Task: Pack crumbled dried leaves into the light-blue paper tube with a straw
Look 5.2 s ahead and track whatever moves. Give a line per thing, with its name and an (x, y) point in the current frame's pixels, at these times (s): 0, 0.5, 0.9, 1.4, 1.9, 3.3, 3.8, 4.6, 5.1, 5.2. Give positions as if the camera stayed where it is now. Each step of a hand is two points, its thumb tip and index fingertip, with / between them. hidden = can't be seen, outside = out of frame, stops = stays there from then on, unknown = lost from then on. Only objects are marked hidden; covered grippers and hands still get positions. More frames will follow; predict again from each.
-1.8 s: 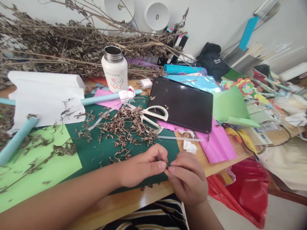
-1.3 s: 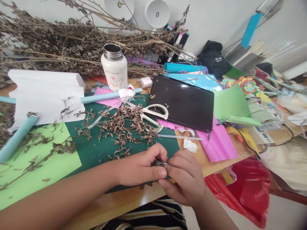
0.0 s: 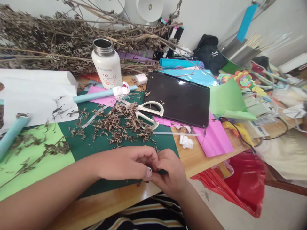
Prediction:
light-blue paper tube: (150, 169) (146, 160) (150, 163) (151, 159) (150, 164) (151, 163) (156, 172) (155, 168) (151, 165) (150, 162)
pinch of crumbled dried leaves: hidden hidden hidden (166, 155) (153, 165) (152, 162) (160, 175) (158, 168) (154, 165) (152, 162)
left hand: (147, 176)/(154, 173) (154, 169)/(151, 171) (157, 168)/(163, 166) (158, 161)/(152, 166) (153, 171)/(154, 165) (159, 173)/(156, 173) (158, 173)/(169, 177) (163, 174)/(158, 180) (152, 170)/(147, 172) (150, 168)/(147, 171)
right hand: (146, 175)/(155, 173) (164, 168)/(165, 151) (157, 159)/(155, 151) (167, 156)/(165, 155) (162, 166)/(156, 167) (160, 167)/(157, 170) (167, 175)/(165, 164) (162, 171)/(169, 165) (159, 166)/(159, 161) (157, 165)/(157, 161)

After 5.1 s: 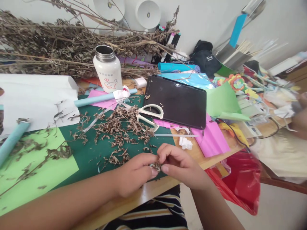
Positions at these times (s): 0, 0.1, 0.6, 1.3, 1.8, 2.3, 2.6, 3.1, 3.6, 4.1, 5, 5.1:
light-blue paper tube: (153, 166) (152, 163) (154, 167) (154, 168) (154, 169) (154, 170) (157, 176) (156, 173) (156, 172) (156, 173) (157, 175) (156, 176)
pinch of crumbled dried leaves: (157, 166) (154, 163) (156, 167) (157, 172) (158, 175) (160, 172) (159, 172) (159, 173) (158, 174) (159, 175) stops
left hand: (155, 171)/(150, 173) (153, 169)/(150, 172) (161, 176)/(154, 177) (160, 171)/(163, 177) (158, 172)/(155, 179) (161, 179)/(158, 180) (166, 184)/(157, 186) (161, 184)/(169, 178) (154, 174)/(158, 179) (157, 173)/(159, 180) (164, 192)/(160, 180) (164, 189)/(159, 182)
right hand: (162, 167)/(162, 163) (160, 167)/(159, 162) (158, 170)/(157, 157) (157, 171)/(160, 165) (162, 176)/(157, 171) (164, 172)/(161, 176) (163, 181)/(160, 168) (156, 177)/(154, 167) (172, 174)/(166, 167) (169, 178)/(158, 178) (172, 176)/(168, 172) (168, 176)/(165, 173)

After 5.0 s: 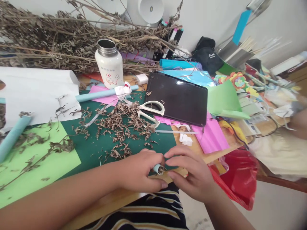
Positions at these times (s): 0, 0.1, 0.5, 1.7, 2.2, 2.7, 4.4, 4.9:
translucent plastic straw: (176, 132) (176, 132) (176, 132) (176, 132) (176, 132) (173, 132) (211, 179) (240, 177)
left hand: (164, 185)/(161, 174) (165, 182)/(159, 176) (169, 177)/(157, 175) (173, 181)/(162, 177) (173, 186)/(172, 174) (162, 165)/(150, 173) unknown
right hand: (173, 170)/(170, 165) (169, 169)/(166, 167) (172, 172)/(165, 172) (170, 170)/(166, 171) (173, 167)/(173, 167) (173, 141)/(173, 140) (215, 204)/(184, 188) unknown

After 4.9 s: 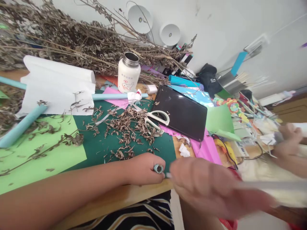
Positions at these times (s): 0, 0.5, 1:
translucent plastic straw: (237, 185) (221, 167) (214, 156)
right hand: (280, 198)/(221, 194) (248, 173)/(206, 176) (232, 157)/(199, 170)

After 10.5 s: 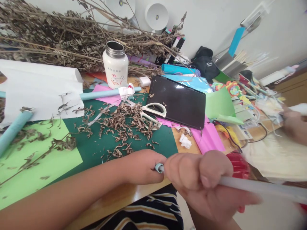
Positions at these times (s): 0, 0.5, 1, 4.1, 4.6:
translucent plastic straw: (228, 181) (226, 182) (217, 183) hidden hidden
left hand: (159, 175)/(160, 179) (161, 175)/(160, 177) (162, 175)/(161, 178) (160, 172)/(156, 172) (160, 173)/(156, 173)

